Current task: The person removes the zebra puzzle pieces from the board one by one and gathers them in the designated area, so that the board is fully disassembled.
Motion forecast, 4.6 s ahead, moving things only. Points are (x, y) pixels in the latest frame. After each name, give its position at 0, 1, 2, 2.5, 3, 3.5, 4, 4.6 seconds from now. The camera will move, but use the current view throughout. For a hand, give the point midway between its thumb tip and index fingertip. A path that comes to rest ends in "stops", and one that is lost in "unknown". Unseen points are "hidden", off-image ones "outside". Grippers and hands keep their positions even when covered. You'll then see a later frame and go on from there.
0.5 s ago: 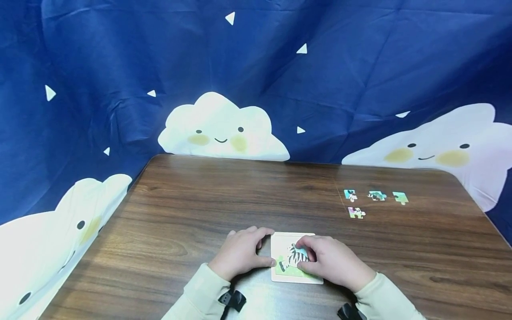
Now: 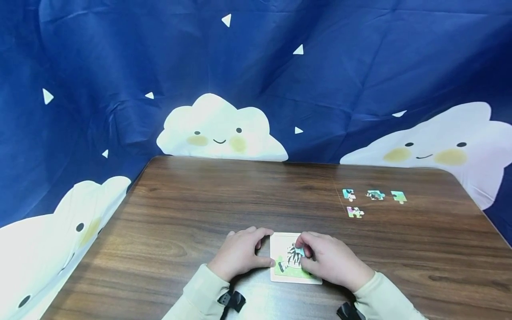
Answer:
zebra-striped puzzle piece: (294, 255) (304, 239) (356, 219) (380, 214) stops
right hand: (305, 254) (316, 236) (366, 216) (390, 208) (388, 212) (353, 226) (315, 259) (317, 255)

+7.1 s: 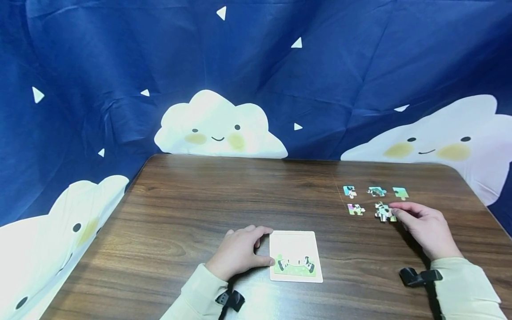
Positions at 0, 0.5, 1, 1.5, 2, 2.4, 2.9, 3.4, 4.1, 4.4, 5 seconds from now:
teal and green zebra puzzle piece: (387, 214) (403, 212) stops
green corner puzzle piece with hoof: (282, 265) (282, 265) (282, 265) (282, 265) (282, 265) (282, 265) (282, 265) (282, 263) (284, 261) (293, 256) (324, 240)
right hand: (396, 207) (410, 204) (417, 203) (418, 207) (357, 215) (320, 235) (292, 263) (295, 263) (296, 257) (304, 252) (334, 237)

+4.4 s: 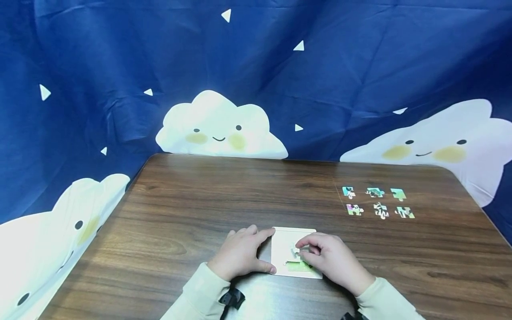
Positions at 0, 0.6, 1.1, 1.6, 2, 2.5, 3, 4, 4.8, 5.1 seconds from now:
green corner puzzle piece with hoof: (294, 254) (324, 239) (342, 234) (354, 232) (358, 232) stops
right hand: (304, 251) (334, 236) (351, 233) (363, 230) (368, 229) (364, 227) (342, 235) (303, 264) stops

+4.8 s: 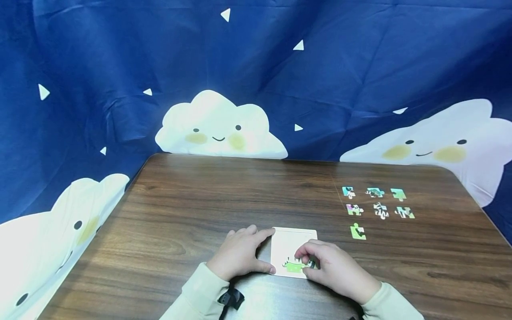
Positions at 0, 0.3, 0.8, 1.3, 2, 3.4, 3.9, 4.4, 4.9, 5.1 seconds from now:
green grass edge puzzle piece: (294, 266) (294, 265) (304, 260) (333, 249) (370, 233) (388, 234) stops
right hand: (306, 265) (306, 262) (318, 256) (347, 246) (384, 231) (403, 232) (396, 230) (397, 229) (365, 233) (344, 242)

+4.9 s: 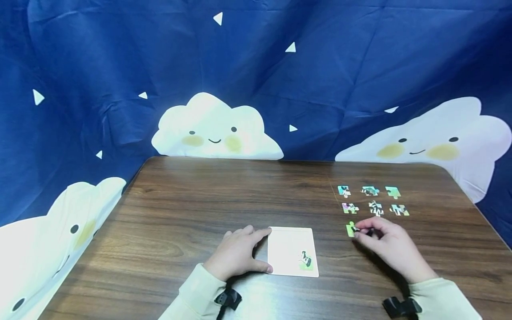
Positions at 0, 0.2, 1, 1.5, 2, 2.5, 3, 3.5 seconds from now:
green corner puzzle piece with striped leg: (306, 260) (306, 260) (305, 261) (303, 261) (323, 252) (349, 242) (387, 237) (410, 230)
right hand: (360, 231) (340, 240) (313, 266) (313, 259) (333, 247) (359, 237) (397, 231) (417, 225)

